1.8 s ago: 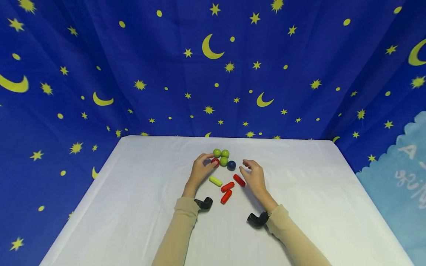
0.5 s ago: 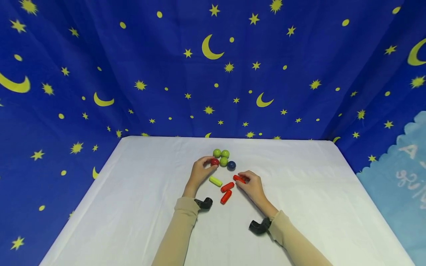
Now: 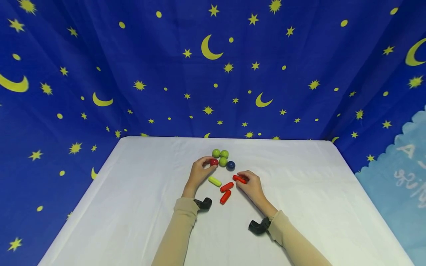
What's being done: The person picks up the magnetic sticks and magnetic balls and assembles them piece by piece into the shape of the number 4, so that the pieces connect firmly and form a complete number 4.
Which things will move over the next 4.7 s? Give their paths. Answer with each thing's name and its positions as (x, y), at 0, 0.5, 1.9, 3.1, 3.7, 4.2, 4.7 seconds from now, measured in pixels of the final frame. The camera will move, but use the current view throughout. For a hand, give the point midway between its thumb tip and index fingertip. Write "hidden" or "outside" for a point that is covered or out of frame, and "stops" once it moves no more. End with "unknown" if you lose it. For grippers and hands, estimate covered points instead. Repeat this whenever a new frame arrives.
red magnetic stick: (240, 179) (240, 177) (239, 162) (232, 167) (230, 169) (227, 167) (224, 164)
right hand: (235, 178) (236, 177) (236, 162) (228, 167) (226, 169) (228, 167) (230, 165)

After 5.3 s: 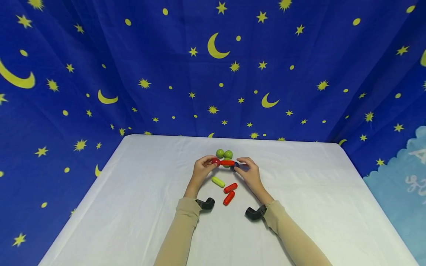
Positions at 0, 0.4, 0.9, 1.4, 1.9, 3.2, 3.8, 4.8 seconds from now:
left hand: (215, 161) (215, 161) (215, 161) (215, 160) (214, 160) (215, 161) (213, 158) (209, 154)

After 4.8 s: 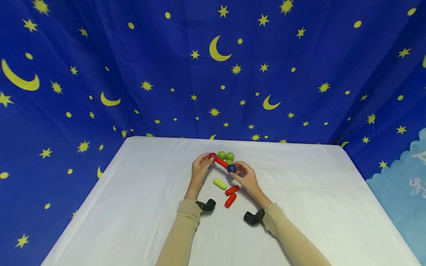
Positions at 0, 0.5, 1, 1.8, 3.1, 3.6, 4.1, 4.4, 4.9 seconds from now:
red magnetic stick: (222, 163) (219, 163) (218, 165) (213, 163) (210, 162) (210, 163) stops
blue magnetic ball: (232, 168) (226, 172) (222, 174) (215, 172) (211, 171) stops
yellow-green magnetic stick: (220, 184) (220, 184) (220, 184) (220, 184) (222, 180) (227, 173) stops
right hand: (230, 169) (223, 172) (219, 174) (219, 177) (221, 179) (227, 172) (225, 172) stops

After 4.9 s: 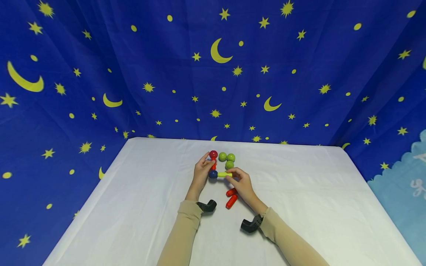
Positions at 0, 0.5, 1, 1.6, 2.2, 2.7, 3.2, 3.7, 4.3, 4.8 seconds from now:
green magnetic ball: (230, 166) (230, 166) (230, 166) (230, 166) (230, 166) (229, 165) (229, 166) (231, 165) (236, 166) (236, 174)
right hand: (224, 175) (224, 176) (224, 177) (225, 176) (231, 168) (229, 164) (227, 166) (229, 165) (234, 166) (234, 173)

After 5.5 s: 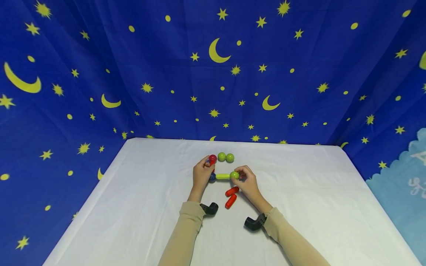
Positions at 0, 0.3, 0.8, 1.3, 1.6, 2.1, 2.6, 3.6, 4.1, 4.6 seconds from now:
red magnetic stick: (232, 191) (232, 191) (232, 191) (232, 191) (232, 191) (231, 192) (230, 194) (233, 183) (242, 173) (240, 168)
right hand: (232, 176) (232, 178) (231, 179) (233, 178) (236, 184) (231, 190) (229, 196) (233, 186) (240, 175) (239, 170)

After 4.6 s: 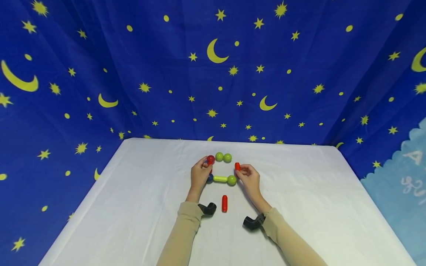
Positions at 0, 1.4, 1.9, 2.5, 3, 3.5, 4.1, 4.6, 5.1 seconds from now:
right hand: (236, 169) (232, 170) (232, 168) (233, 165) (231, 161) (226, 157) (227, 158) (231, 159) (232, 161)

